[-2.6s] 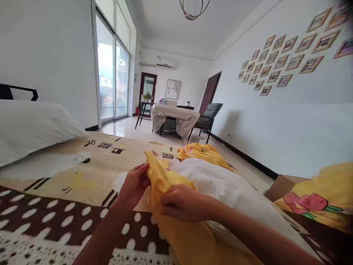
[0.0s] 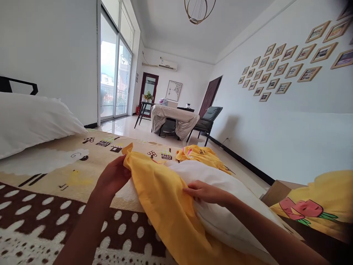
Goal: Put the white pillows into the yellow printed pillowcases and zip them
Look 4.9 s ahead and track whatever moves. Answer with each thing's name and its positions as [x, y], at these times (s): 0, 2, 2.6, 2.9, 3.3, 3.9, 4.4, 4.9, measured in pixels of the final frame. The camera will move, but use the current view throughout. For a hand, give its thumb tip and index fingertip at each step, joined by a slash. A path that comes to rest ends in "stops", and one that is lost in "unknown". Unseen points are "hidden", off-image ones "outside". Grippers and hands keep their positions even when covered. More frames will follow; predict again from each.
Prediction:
yellow carrot-print pillowcase: [168, 206] [162, 209] [164, 216] [166, 221] [168, 212] [167, 213] [155, 203] [148, 208]
left hand: [130, 157]/[130, 157] [104, 156]/[102, 159] [113, 149]/[111, 153] [112, 148]/[112, 150] [133, 158]/[133, 158] [143, 162]/[141, 166] [123, 157]/[125, 153] [117, 186]/[119, 180]
right hand: [183, 187]/[189, 199] [175, 183]/[179, 187] [115, 171]/[124, 168] [120, 170]/[124, 167] [136, 145]/[135, 147] [127, 151]/[127, 150] [165, 168]/[168, 178] [165, 197]/[166, 198]

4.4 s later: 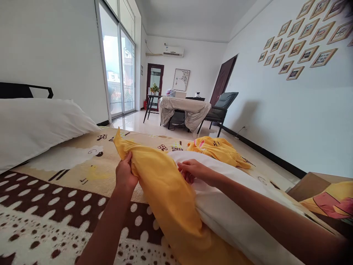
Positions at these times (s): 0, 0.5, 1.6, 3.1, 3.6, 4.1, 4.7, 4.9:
yellow carrot-print pillowcase: [168, 199] [161, 203] [175, 228] outside [139, 260] outside [193, 130] [200, 165]
white pillow: [237, 202] [237, 202] [237, 202] [218, 203] [244, 206] [239, 206] [287, 157] [282, 158]
left hand: [132, 153]/[134, 149] [129, 182]/[131, 176] [126, 201]/[127, 195] outside [159, 155]/[160, 152] [178, 172]/[183, 163] [210, 172]/[214, 164] [171, 159]/[164, 160]
right hand: [176, 163]/[180, 173] [178, 192]/[179, 193] [215, 232]/[219, 235] [191, 166]/[189, 164] [211, 175]/[205, 174] [194, 181]/[189, 179] [263, 120]/[250, 127] [253, 152]/[248, 158]

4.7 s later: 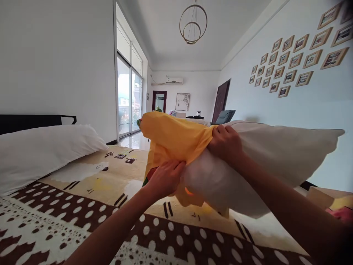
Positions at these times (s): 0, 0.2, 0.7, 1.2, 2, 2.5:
yellow carrot-print pillowcase: [171, 144] [179, 171] [180, 175] [159, 179] [155, 176] [157, 177]
white pillow: [254, 166] [254, 167] [254, 185] [232, 184] [199, 176] [204, 178]
left hand: [181, 173]/[187, 169] [157, 166]/[153, 167] [173, 153]/[172, 151] unknown
right hand: [214, 135]/[212, 141] [218, 159]/[217, 166] [214, 158]/[215, 167] [192, 174]/[192, 173] [145, 150]/[153, 157] [146, 152]/[154, 153]

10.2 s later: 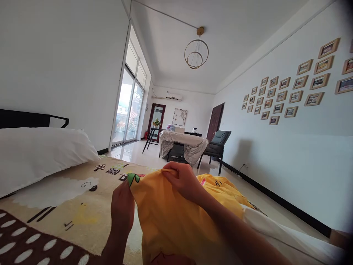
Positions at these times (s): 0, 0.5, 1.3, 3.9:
white pillow: [270, 237] [272, 237] [266, 235] outside
left hand: [138, 179]/[139, 182] [159, 183]/[153, 180] [152, 192]/[148, 186] unknown
right hand: [164, 173]/[163, 175] [158, 181]/[162, 181] [165, 172]/[167, 177] [226, 182]/[222, 185]

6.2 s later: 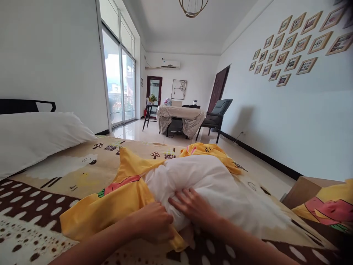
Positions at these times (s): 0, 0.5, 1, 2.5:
yellow carrot-print pillowcase: [119, 202] [138, 210] [136, 215] [127, 188]
white pillow: [201, 188] [200, 191] [198, 195] [216, 209]
left hand: [172, 235]/[164, 229] [181, 191]/[173, 194] [159, 178]/[156, 175] [161, 197]/[167, 187]

